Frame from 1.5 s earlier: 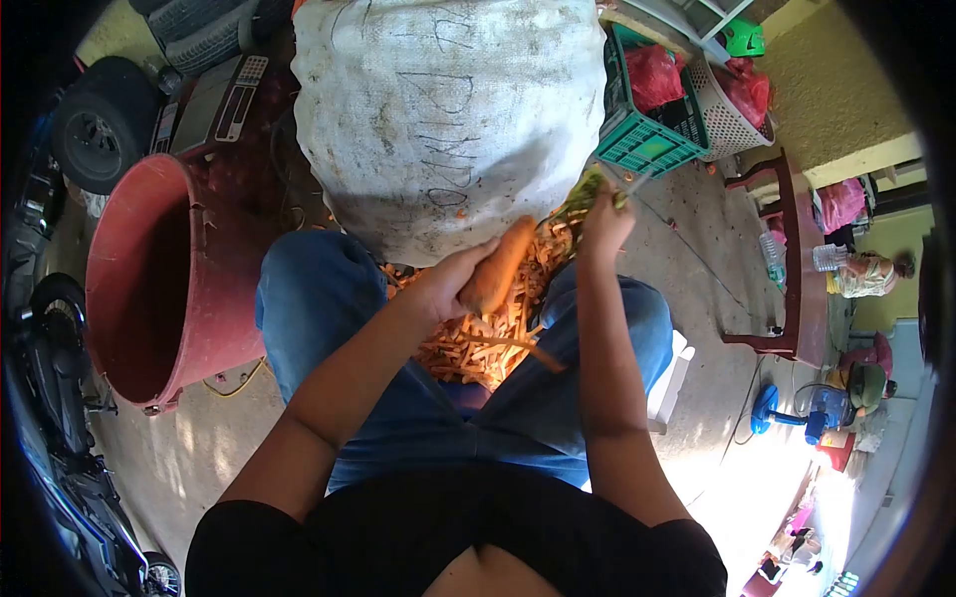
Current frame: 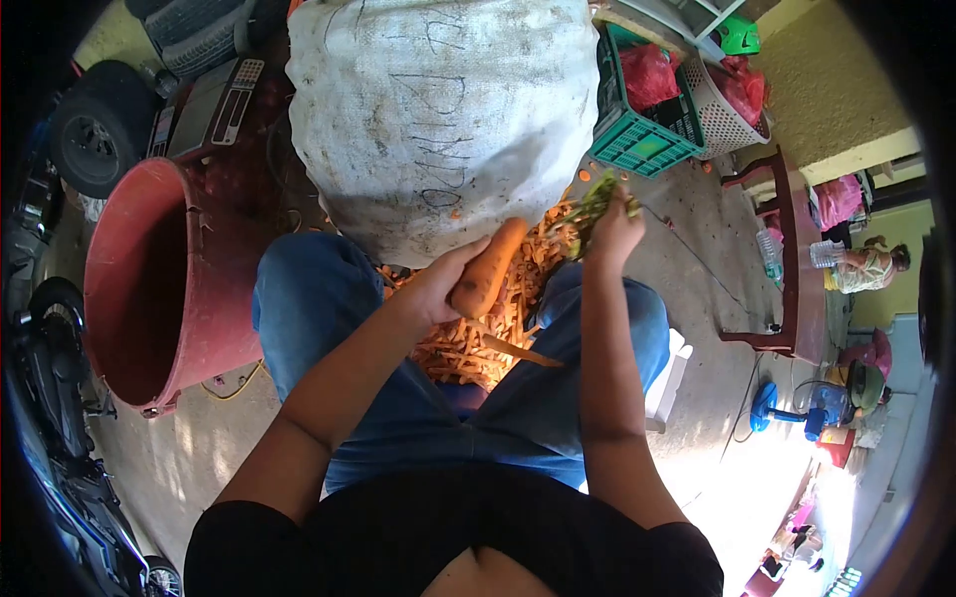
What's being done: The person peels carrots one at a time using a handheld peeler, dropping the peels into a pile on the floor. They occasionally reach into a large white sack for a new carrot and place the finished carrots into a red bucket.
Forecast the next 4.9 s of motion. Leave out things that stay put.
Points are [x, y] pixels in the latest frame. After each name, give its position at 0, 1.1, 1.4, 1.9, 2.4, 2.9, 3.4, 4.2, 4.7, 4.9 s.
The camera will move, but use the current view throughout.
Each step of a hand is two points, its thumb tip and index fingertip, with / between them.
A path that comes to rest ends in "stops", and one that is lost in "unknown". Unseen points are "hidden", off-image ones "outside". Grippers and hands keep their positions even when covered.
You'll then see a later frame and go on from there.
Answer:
orange carrot: [488, 270] [484, 289] [485, 274] [498, 303] [471, 273] [476, 281] [486, 268] [498, 324] [474, 239] [489, 269]
green handheld peeler: [593, 209] [528, 216] [561, 207] [583, 198] [493, 237] [490, 243] [558, 207] [604, 200] [512, 267] [525, 277]
small knife with yellow-green handle: [633, 206] [569, 203] [609, 198] [623, 193] [532, 215] [539, 217] [605, 201] [645, 197] [511, 228] [523, 222]
left hand: [484, 239]/[512, 260] [492, 258]/[507, 277] [490, 244]/[511, 266] [499, 270]/[512, 295] [475, 238]/[503, 250] [478, 240]/[500, 250] [483, 234]/[503, 255] [509, 294]/[514, 310] [486, 257]/[476, 240] [493, 298]/[495, 275]
right hand: [627, 188]/[613, 194] [553, 186]/[550, 194] [591, 180]/[579, 190] [613, 175]/[606, 185] [514, 196]/[511, 203] [513, 203]/[511, 206] [585, 182]/[577, 189] [635, 179]/[621, 182] [508, 235]/[515, 231] [512, 226]/[520, 224]

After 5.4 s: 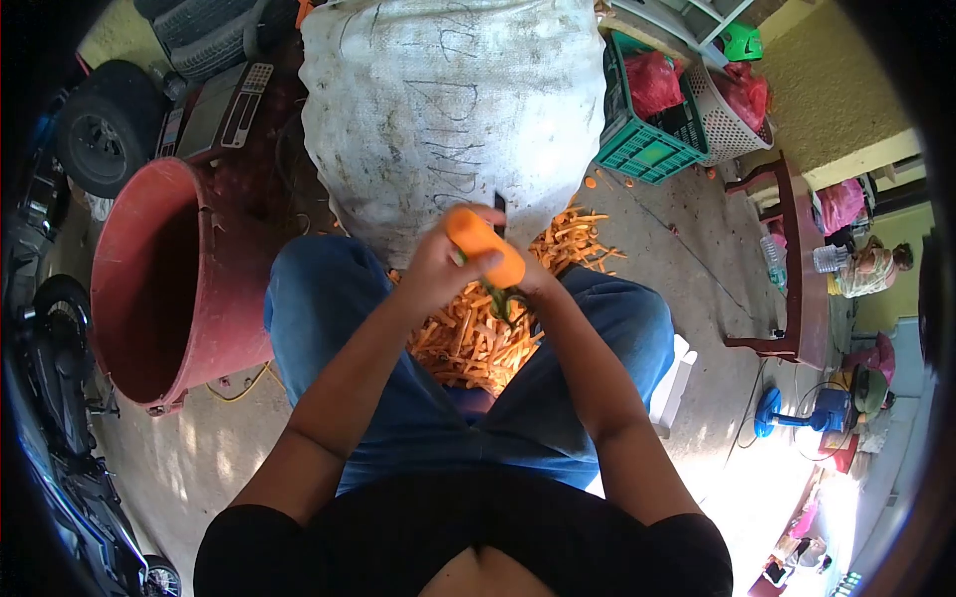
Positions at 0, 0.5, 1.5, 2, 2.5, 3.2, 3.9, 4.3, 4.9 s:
orange carrot: [484, 248] [488, 234] [511, 322] hidden hidden hidden hidden hidden hidden
green handheld peeler: [502, 298] [510, 278] [524, 270] [508, 290] [667, 279] [678, 256] [685, 241] [694, 241] [814, 307]
small knife with yellow-green handle: [499, 227] [518, 233] [523, 233] [488, 257] [666, 233] [788, 333] [658, 218] [668, 215] [781, 279]
left hand: [501, 264]/[500, 232] [494, 273]/[481, 225] [493, 317]/[515, 287] [183, 275]/[162, 248] outside outside [461, 9]/outside [447, 8]/outside outside
right hand: [476, 253]/[465, 244] [504, 238]/[505, 229] [523, 242]/[529, 240] [501, 264]/[501, 258] [681, 234]/[647, 260] [797, 361]/[784, 361] [703, 206]/[692, 199] [710, 205]/[696, 198] [816, 290]/[800, 321]

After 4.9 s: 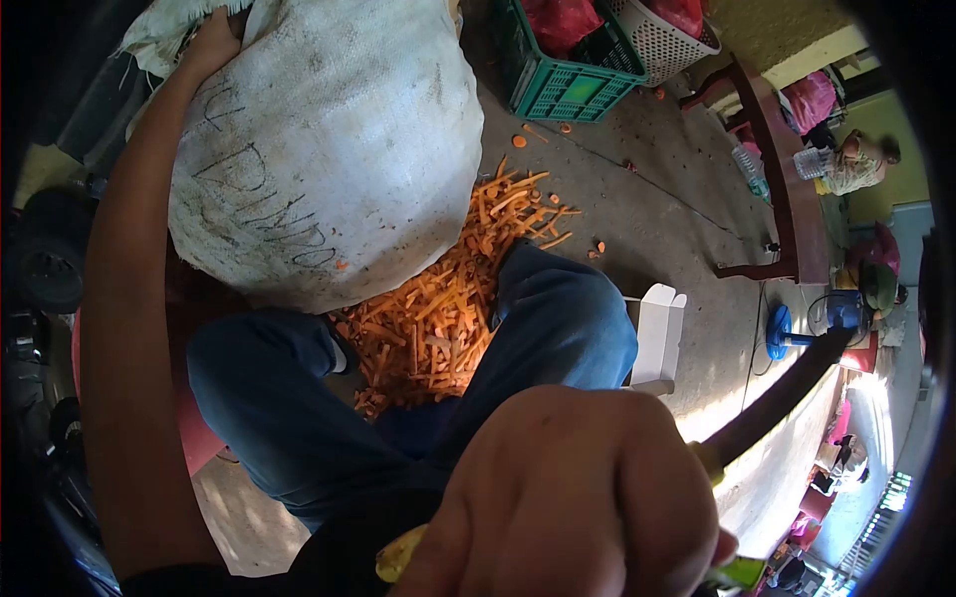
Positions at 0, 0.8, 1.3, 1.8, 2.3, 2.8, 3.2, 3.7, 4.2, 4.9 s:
large orange carrot: hidden [232, 21] [179, 30] [362, 286] [377, 331] [364, 321] [395, 370] [363, 341] [366, 318] [360, 320]
green handheld peeler: [738, 573] [748, 564] [651, 278] [495, 251] [460, 280] [369, 315] [477, 228] [346, 323] [385, 286] [384, 288]
small knife with yellow-green handle: [699, 460] [611, 485] [605, 240] [537, 208] [490, 240] [406, 266] [520, 208] [380, 281] [437, 254] [434, 250]
left hand: [245, 25]/[235, 15] [248, 24]/[223, 6] [144, 31]/[144, 31] [291, 293]/[345, 277] [348, 332]/[397, 299] [350, 289]/[384, 292] [374, 328]/[406, 345] [350, 294]/[376, 303] stops
right hand: [765, 535]/[690, 587] [817, 516]/[744, 562] [683, 188]/[656, 221] [523, 176]/[502, 197] [464, 231]/[449, 239] [371, 265]/[381, 268] [505, 192]/[507, 206] [350, 271]/[361, 272] [404, 240]/[402, 252] [404, 235]/[399, 250]

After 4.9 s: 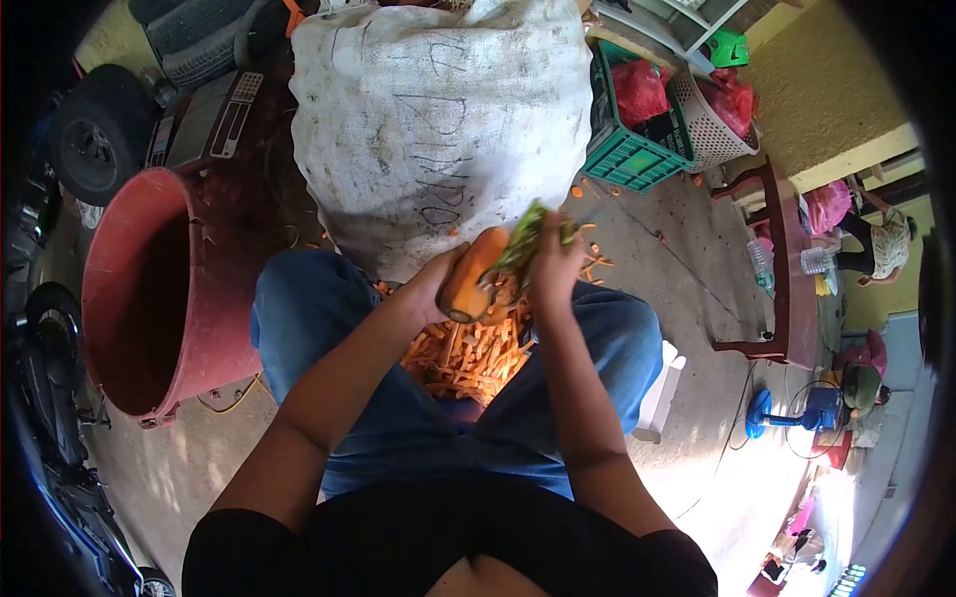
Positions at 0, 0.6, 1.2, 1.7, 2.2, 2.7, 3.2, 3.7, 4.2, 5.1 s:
large orange carrot: [474, 275] [490, 329] [477, 297] [459, 283] [476, 280] [488, 316] [462, 285] [477, 263] [490, 310] [470, 271]
green handheld peeler: [518, 249] [591, 231] [516, 247] [473, 266] [549, 230] [588, 227] [485, 260] [515, 248] [605, 229] [503, 254]
small knife with yellow-green handle: [569, 231] [625, 228] [561, 233] [519, 243] [595, 227] [625, 225] [531, 235] [566, 234] [644, 232] [553, 240]
left hand: [472, 246]/[495, 260] [490, 293]/[498, 313] [477, 258]/[493, 274] [465, 241]/[487, 255] [483, 249]/[504, 270] [490, 274]/[501, 289] [470, 243]/[494, 255] [472, 238]/[494, 257] [484, 272]/[495, 284] [466, 242]/[489, 260]
right hand: [553, 214]/[539, 225] [619, 211]/[611, 222] [545, 217]/[542, 224] [505, 227]/[505, 233] [576, 205]/[566, 215] [618, 208]/[609, 219] [517, 222]/[516, 226] [546, 217]/[538, 228] [638, 213]/[623, 219] [536, 223]/[529, 230]

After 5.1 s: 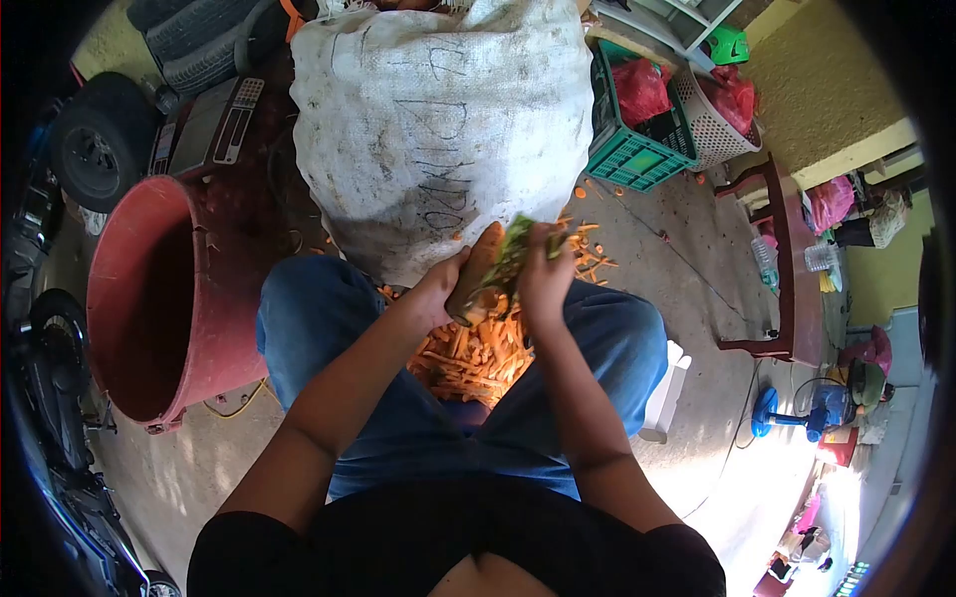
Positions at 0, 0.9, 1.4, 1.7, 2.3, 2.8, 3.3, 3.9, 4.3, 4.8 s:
large orange carrot: [474, 275] [464, 298] [486, 296] [465, 302] [462, 295] [484, 296] [479, 307] [464, 281] [495, 323] [469, 303]
green handheld peeler: [506, 258] [474, 273] [589, 229] [476, 271] [488, 272] [589, 227] [544, 236] [475, 276] [598, 228] [491, 264]
small knife with yellow-green handle: [556, 243] [523, 242] [631, 225] [519, 248] [538, 244] [632, 225] [588, 226] [522, 249] [639, 226] [536, 243]
left hand: [469, 246]/[492, 264] [461, 236]/[492, 254] [481, 252]/[502, 276] [474, 246]/[495, 264] [478, 254]/[501, 265] [484, 265]/[500, 293] [479, 265]/[500, 291] [458, 244]/[489, 259] [490, 274]/[507, 301] [473, 254]/[497, 269]
right hand: [539, 227]/[532, 233] [492, 234]/[498, 240] [615, 207]/[610, 217] [497, 235]/[506, 236] [512, 234]/[514, 235] [617, 205]/[607, 213] [570, 210]/[567, 216] [502, 236]/[504, 239] [624, 204]/[617, 214] [520, 226]/[521, 231]

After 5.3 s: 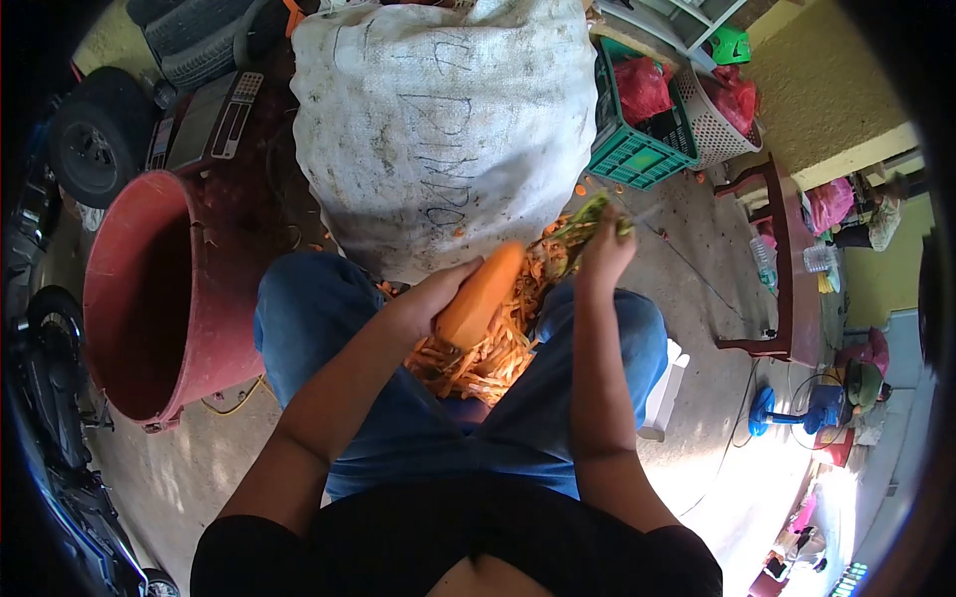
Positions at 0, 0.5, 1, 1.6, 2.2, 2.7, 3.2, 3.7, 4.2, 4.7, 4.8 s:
large orange carrot: [481, 296] [498, 335] [464, 254] [495, 318] [486, 271] [484, 269] [480, 273] [482, 327] [462, 292] [468, 275] [469, 275]
green handheld peeler: [578, 228] [612, 221] [522, 290] [498, 265] [522, 315] [524, 312] [518, 316] [498, 278] [502, 290] [512, 308] [513, 308]
small knife with yellow-green handle: [627, 225] [651, 224] [525, 255] [527, 250] [529, 245] [524, 264] [512, 278] [509, 267] [506, 256] [512, 265] [513, 265]
left hand: [485, 270]/[505, 296] [501, 299]/[511, 320] [468, 281]/[462, 246] [512, 343]/[512, 314] [473, 280]/[451, 238] [489, 303]/[485, 248] [478, 304]/[480, 257] [470, 372]/[498, 329] [472, 323]/[487, 298] [487, 297]/[487, 273] [487, 296]/[488, 273]
right hand: [611, 206]/[597, 213] [641, 203]/[635, 215] [521, 258]/[526, 255] [505, 265]/[509, 257] [504, 259]/[491, 252] [516, 272]/[524, 265] [511, 286]/[521, 270] [502, 273]/[504, 260] [491, 262]/[497, 259] [509, 274]/[520, 265] [515, 274]/[524, 265]

